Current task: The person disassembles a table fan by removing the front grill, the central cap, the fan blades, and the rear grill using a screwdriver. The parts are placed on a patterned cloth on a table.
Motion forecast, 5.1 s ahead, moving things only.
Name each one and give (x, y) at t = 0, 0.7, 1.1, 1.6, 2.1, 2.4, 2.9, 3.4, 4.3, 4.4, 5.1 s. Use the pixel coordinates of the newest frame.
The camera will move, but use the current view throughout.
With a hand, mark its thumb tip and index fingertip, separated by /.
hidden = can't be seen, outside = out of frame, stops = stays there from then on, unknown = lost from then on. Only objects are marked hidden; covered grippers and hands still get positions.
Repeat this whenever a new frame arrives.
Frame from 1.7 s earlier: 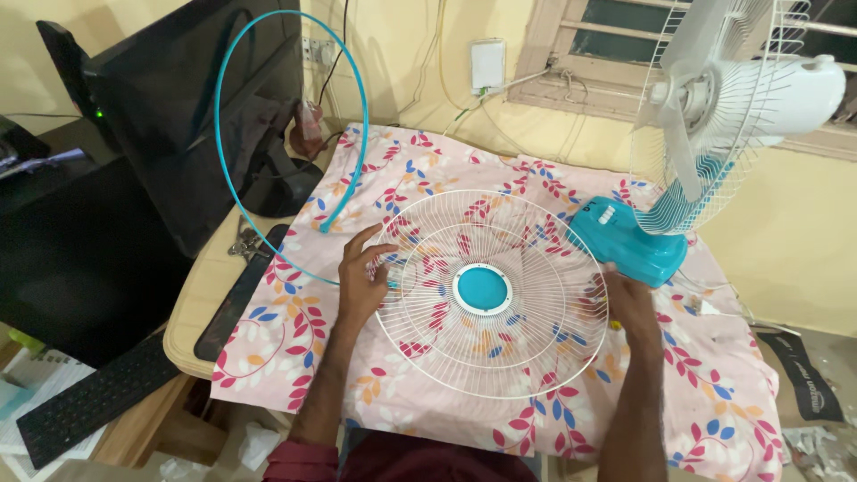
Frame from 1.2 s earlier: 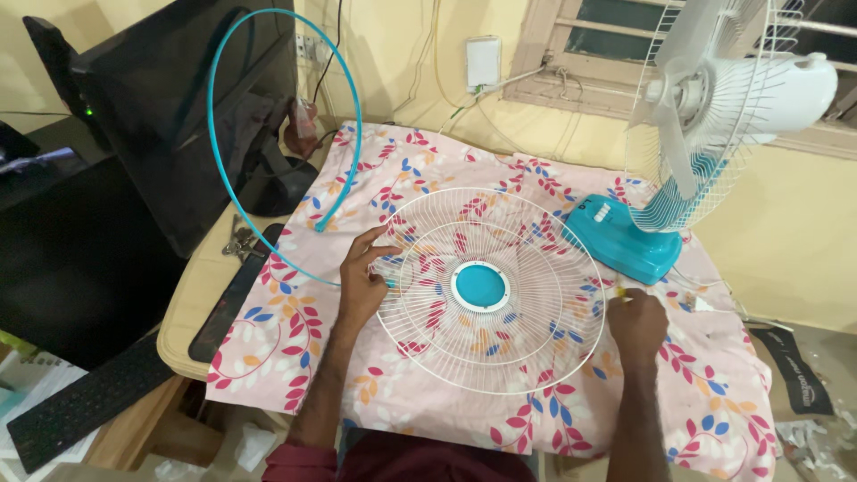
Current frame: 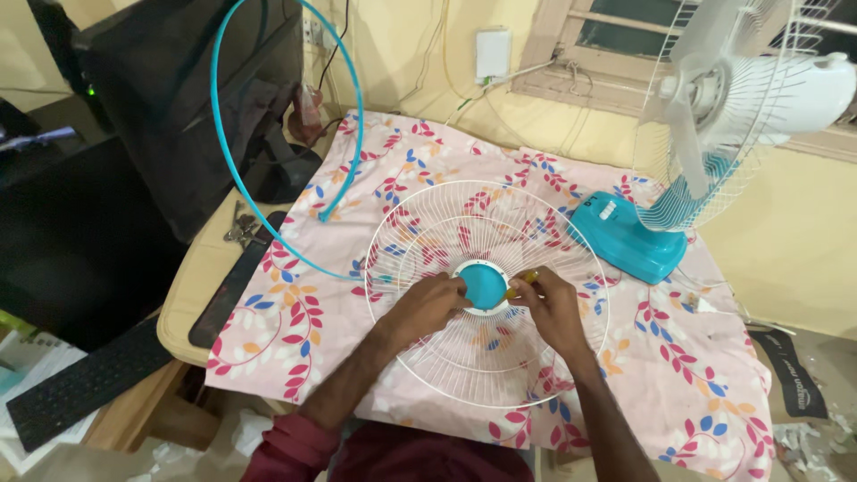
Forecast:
yellow-handled screwdriver: (522, 283) (509, 282) (501, 283) (489, 282) (498, 281) (494, 284) (490, 282) (497, 286) (491, 286) (490, 289) (498, 288)
right hand: (517, 282)/(514, 281) (502, 285)/(501, 281) (489, 288)/(496, 284) (475, 291)/(479, 260) (493, 287)/(492, 260) (484, 293)/(487, 262) (487, 291)/(489, 266) (491, 296)/(489, 256) (494, 294)/(486, 268) (493, 300)/(483, 271) (493, 295)/(490, 273)

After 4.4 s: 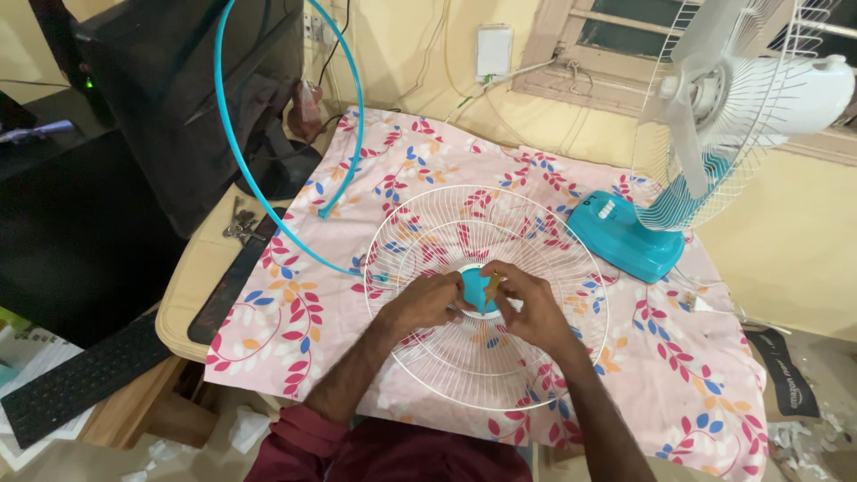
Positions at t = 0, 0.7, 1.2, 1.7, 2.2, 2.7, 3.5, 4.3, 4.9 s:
yellow-handled screwdriver: (491, 287) (499, 285) (500, 293) (534, 253) (525, 250) (524, 251) (526, 251) (509, 250) (519, 249)
right hand: (494, 297)/(484, 268) (494, 292)/(491, 271) (500, 297)/(492, 265) (534, 252)/(542, 234) (521, 255)/(529, 237) (521, 253)/(529, 236) (522, 253)/(530, 236) (497, 256)/(504, 235) (519, 251)/(526, 231)

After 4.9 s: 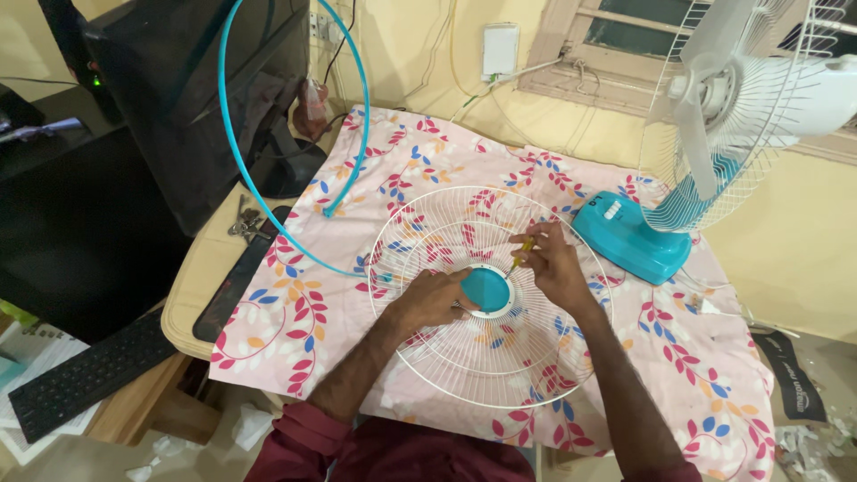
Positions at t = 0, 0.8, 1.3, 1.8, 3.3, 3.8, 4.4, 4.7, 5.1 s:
yellow-handled screwdriver: (524, 250) (526, 251) (522, 252) (521, 250) (523, 253) (523, 250) (525, 249) (485, 254) (481, 254)
right hand: (524, 251)/(530, 231) (519, 250)/(520, 232) (522, 251)/(521, 230) (519, 250)/(513, 225) (514, 254)/(516, 234) (515, 255)/(518, 234) (517, 250)/(517, 227) (489, 247)/(493, 233) (481, 252)/(487, 240)

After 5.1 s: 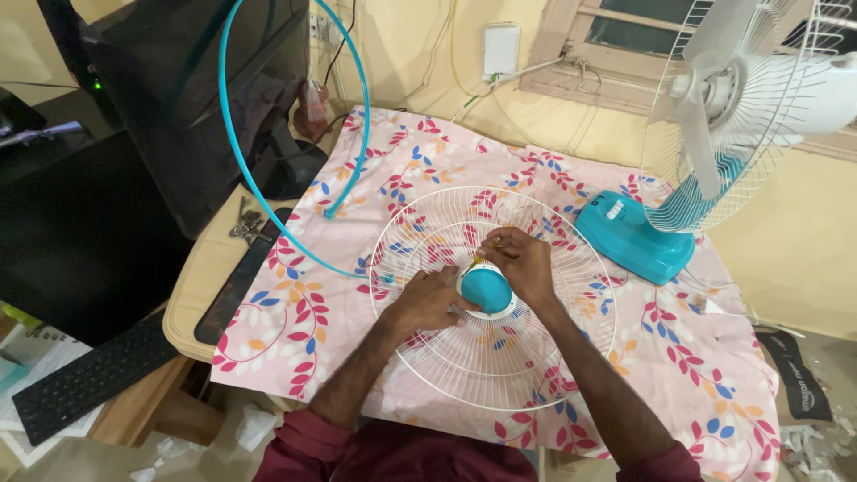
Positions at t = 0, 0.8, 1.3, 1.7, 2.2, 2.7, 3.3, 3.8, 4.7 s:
right hand: (482, 253)/(488, 240) (489, 255)/(476, 234) (477, 251)/(480, 223) (476, 256)/(477, 225) (477, 254)/(481, 232) (481, 256)/(470, 226) (483, 253)/(485, 217) (484, 251)/(478, 226) (474, 258)/(470, 236)

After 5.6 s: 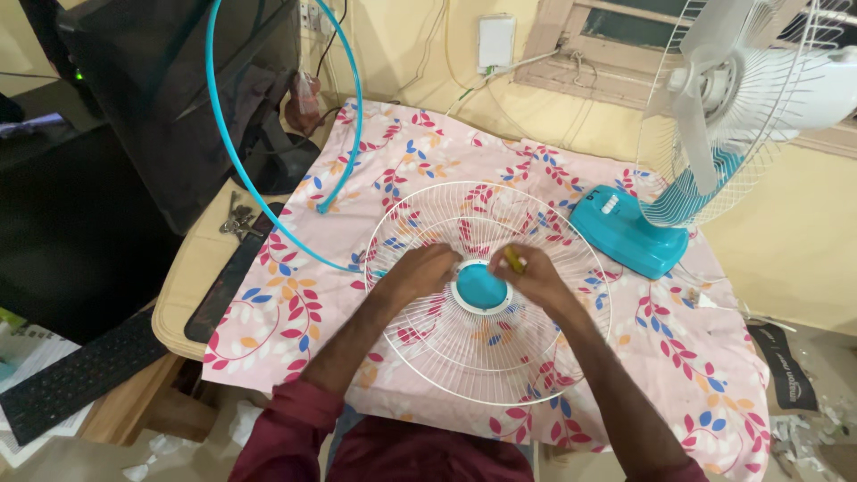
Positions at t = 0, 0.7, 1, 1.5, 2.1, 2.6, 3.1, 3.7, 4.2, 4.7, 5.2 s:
white wire front fan grill: (485, 289) (485, 289) (485, 289) (485, 289) (485, 289) (485, 289) (488, 289) (508, 252) (509, 253) (516, 263) (514, 267)
round teal center cap: (481, 287) (481, 287) (481, 287) (481, 287) (481, 287) (481, 287) (484, 285) (484, 288) (450, 331) (438, 304) (430, 279)
yellow-handled screwdriver: (513, 261) (492, 290) (493, 281) (516, 266) (501, 271) (570, 245) (614, 304) (641, 280) (633, 281) (644, 283) (636, 280)
left hand: (450, 275)/(456, 266) (455, 272)/(455, 271) (464, 277)/(465, 275) (456, 285)/(460, 271) (457, 287)/(456, 274) (438, 261)/(439, 247) (384, 215)/(375, 211) (457, 298)/(464, 286) (430, 359)/(429, 348) (400, 311)/(404, 305) (399, 272)/(397, 269)
right hand: (490, 267)/(490, 265) (485, 297)/(491, 294) (487, 291)/(483, 279) (504, 274)/(508, 266) (496, 277)/(497, 269) (557, 250)/(565, 240) (590, 307)/(589, 313) (617, 279)/(605, 276) (612, 278)/(601, 277) (624, 277)/(614, 284) (611, 272)/(644, 279)

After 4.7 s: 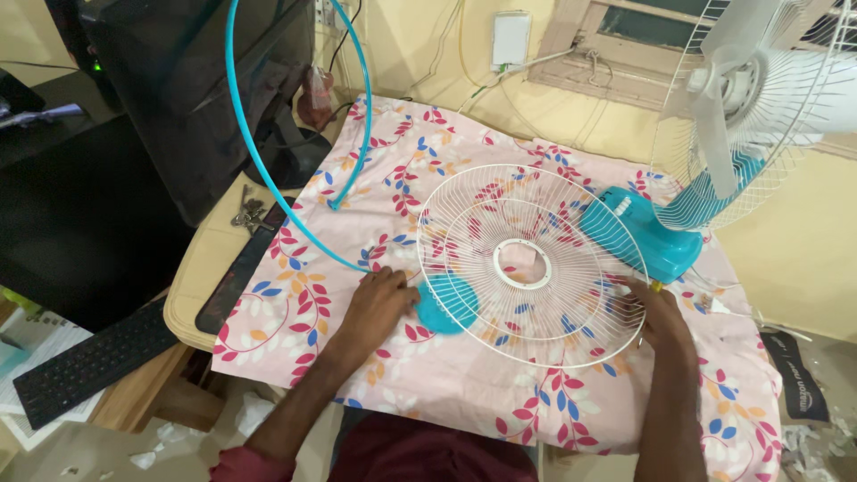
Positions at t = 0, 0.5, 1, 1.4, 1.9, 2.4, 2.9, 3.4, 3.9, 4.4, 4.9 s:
round teal center cap: (446, 303) (439, 277) (431, 271) (407, 255) (387, 227) (387, 209) (395, 209) (388, 208) (389, 206) (378, 205) (357, 211)
yellow-handled screwdriver: (655, 287) (647, 283) (533, 253) (534, 258) (527, 274) (514, 289) (514, 290) (548, 258) (540, 266) (534, 271) (534, 271)
left hand: (408, 309)/(412, 302) (407, 270)/(405, 266) (402, 257)/(402, 255) (378, 242)/(380, 240) (358, 216)/(360, 214) (362, 203)/(357, 201) (387, 204)/(386, 198) (414, 238)/(412, 223) (392, 225)/(394, 223) (386, 232)/(389, 229) (381, 226)/(384, 223)
right hand: (635, 281)/(624, 287) (622, 275)/(656, 283) (526, 254)/(527, 250) (525, 267)/(532, 265) (520, 280)/(525, 272) (513, 301)/(510, 286) (514, 299)/(510, 285) (542, 275)/(540, 266) (535, 277)/(534, 269) stops

